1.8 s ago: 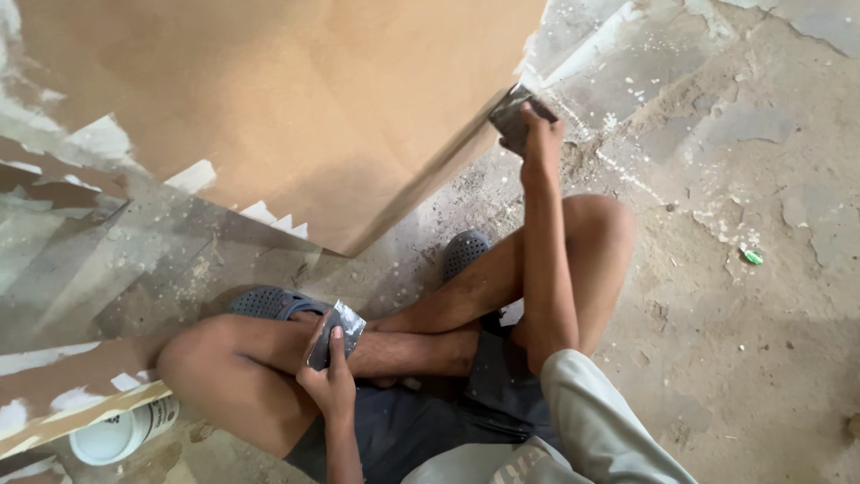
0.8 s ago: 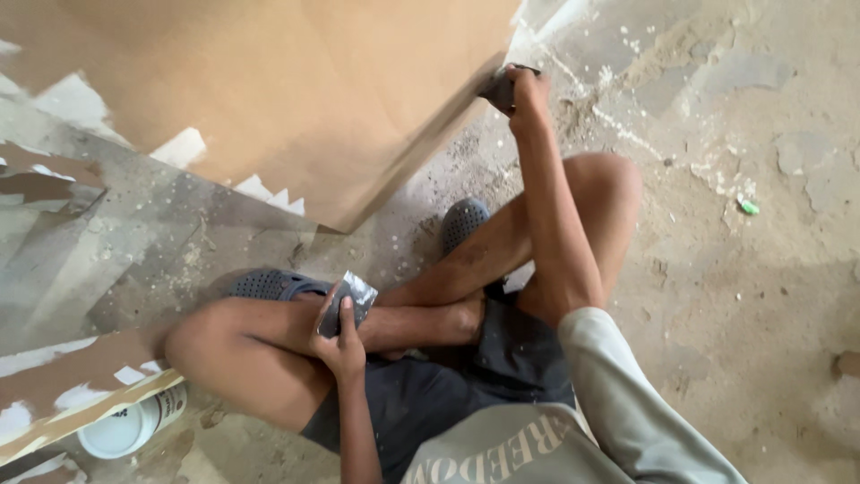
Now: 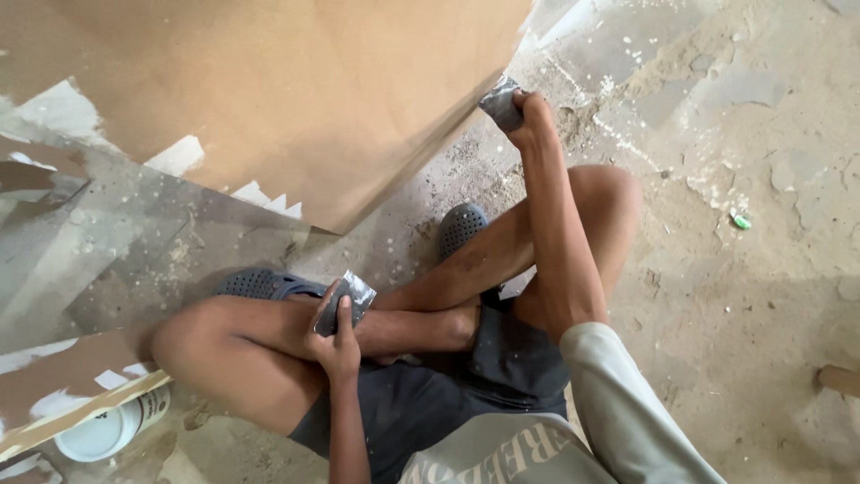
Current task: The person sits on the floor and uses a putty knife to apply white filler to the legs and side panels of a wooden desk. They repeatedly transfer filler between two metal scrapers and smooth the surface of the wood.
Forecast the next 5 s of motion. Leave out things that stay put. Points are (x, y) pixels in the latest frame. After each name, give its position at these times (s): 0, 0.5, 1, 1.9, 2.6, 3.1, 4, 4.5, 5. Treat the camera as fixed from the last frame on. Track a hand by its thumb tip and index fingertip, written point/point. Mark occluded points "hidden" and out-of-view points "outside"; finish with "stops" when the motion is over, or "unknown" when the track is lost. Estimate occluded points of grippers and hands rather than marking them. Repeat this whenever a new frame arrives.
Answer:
metal scraper blade: (504, 105) (524, 77) (509, 279) hidden (638, 116) (485, 282) (477, 210) (481, 110) (492, 117)
metal scraper blade: (344, 304) (351, 291) (415, 298) outside (126, 342) (320, 312) (386, 207) (344, 276) (352, 281)
left hand: (343, 299)/(336, 284) (351, 288)/(345, 276) (413, 297)/(405, 273) outside (114, 351)/(78, 336) (319, 314)/(305, 298) (388, 205)/(381, 189) (344, 270)/(337, 261) (353, 275)/(346, 266)
right hand: (516, 87)/(507, 86) (536, 41)/(527, 42) (507, 289)/(502, 267) unknown

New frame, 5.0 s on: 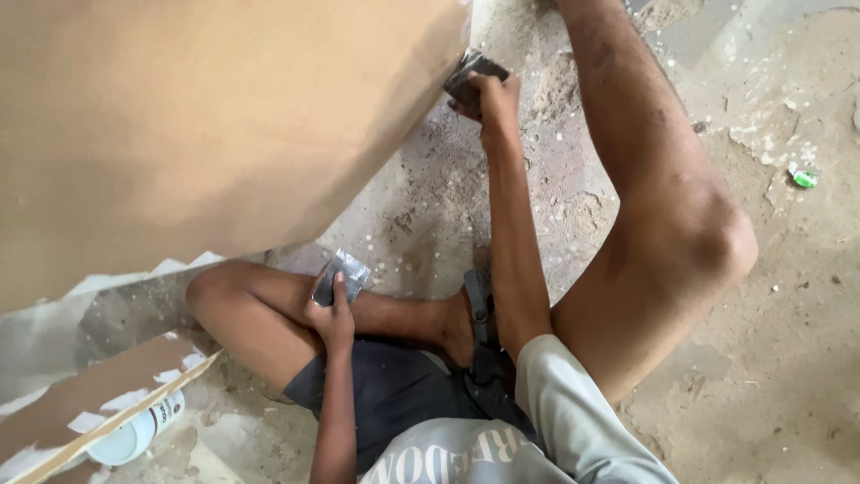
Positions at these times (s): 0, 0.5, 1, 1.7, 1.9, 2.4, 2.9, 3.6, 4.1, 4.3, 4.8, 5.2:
metal scraper blade: (474, 79) (479, 93) (465, 86) (468, 98) (470, 97) (487, 118) (447, 154) (300, 267) (281, 260) (291, 259) (297, 253) (310, 260)
metal scraper blade: (340, 280) (338, 279) (339, 278) (339, 277) (341, 278) (338, 281) (328, 286) (247, 318) (227, 336) (220, 339) stops
left hand: (339, 274)/(333, 263) (335, 270)/(331, 258) (338, 269)/(333, 258) (337, 272)/(334, 262) (338, 271)/(335, 261) (336, 269)/(335, 259) (321, 277)/(316, 269) (227, 328)/(228, 306) (206, 343)/(208, 328) (201, 348)/(202, 330) stops
right hand: (466, 72)/(466, 65) (475, 81)/(477, 73) (459, 55)/(469, 57) (468, 75)/(467, 71) (465, 75)/(463, 75) (489, 88)/(491, 80) (446, 131)/(447, 131) (302, 272)/(291, 242) (268, 247)/(245, 237) (274, 254)/(245, 243) (294, 254)/(270, 236) (304, 261)/(274, 242)

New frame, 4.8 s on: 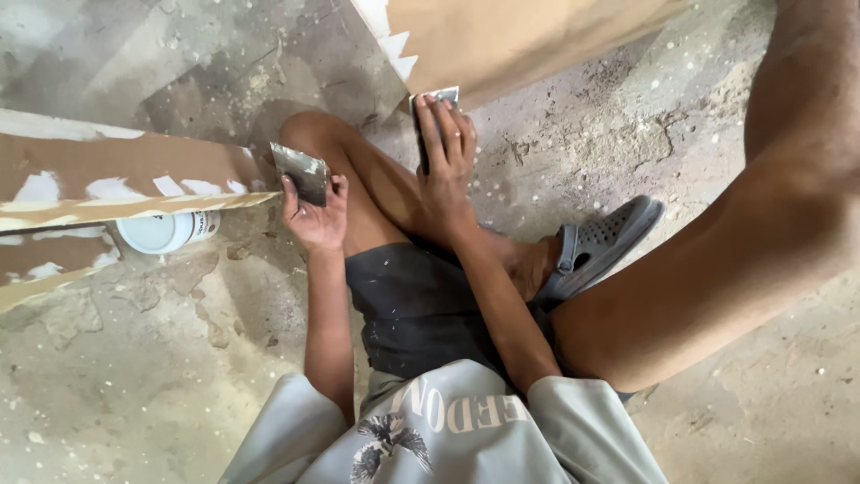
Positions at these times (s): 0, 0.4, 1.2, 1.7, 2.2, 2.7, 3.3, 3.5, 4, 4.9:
metal scraper blade: (433, 124) (432, 139) (431, 137) (416, 113) (450, 127) (425, 138) (456, 147) (433, 138) (341, 104) (427, 148)
metal scraper blade: (301, 173) (301, 171) (301, 175) (298, 177) (293, 180) (296, 177) (297, 176) (296, 179) (282, 201) (291, 190)
left hand: (281, 173)/(289, 157) (280, 170)/(291, 151) (281, 175)/(289, 159) (281, 177)/(290, 153) (275, 181)/(281, 153) (278, 179)/(287, 152) (278, 177)/(287, 153) (276, 179)/(286, 153) (267, 204)/(274, 176) (274, 192)/(280, 166)
right hand: (424, 124)/(422, 90) (423, 138)/(411, 102) (431, 125)/(448, 106) (390, 101)/(425, 98) (447, 123)/(464, 97) (425, 140)/(424, 98) (451, 129)/(461, 98) (426, 126)/(443, 97) (331, 106)/(349, 59) (420, 136)/(420, 128)

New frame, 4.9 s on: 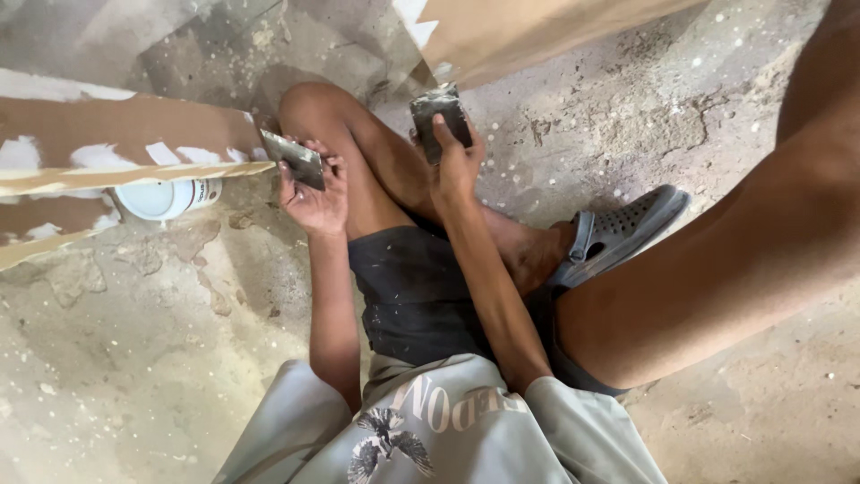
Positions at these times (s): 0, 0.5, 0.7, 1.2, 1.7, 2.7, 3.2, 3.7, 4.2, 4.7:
metal scraper blade: (439, 121) (445, 121) (442, 118) (459, 128) (456, 117) (454, 122) (446, 133) (437, 119) (442, 128) (447, 134)
right hand: (433, 107)/(433, 99) (442, 105)/(450, 87) (437, 99)/(442, 81) (458, 111)/(464, 100) (454, 87)/(457, 77) (456, 96)/(458, 80) (449, 108)/(450, 98) (432, 82)/(427, 91) (448, 111)/(443, 99) (447, 118)/(449, 93)

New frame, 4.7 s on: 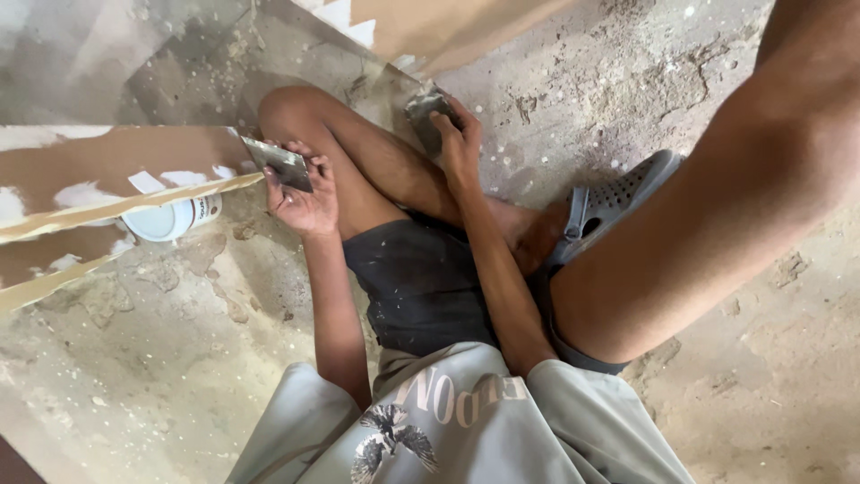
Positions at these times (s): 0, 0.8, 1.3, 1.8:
metal scraper blade: (431, 118) (450, 90) (456, 101) (453, 95)
right hand: (429, 102)/(429, 75) (447, 62)/(444, 60) (468, 79)/(461, 70) (465, 65)/(459, 68)

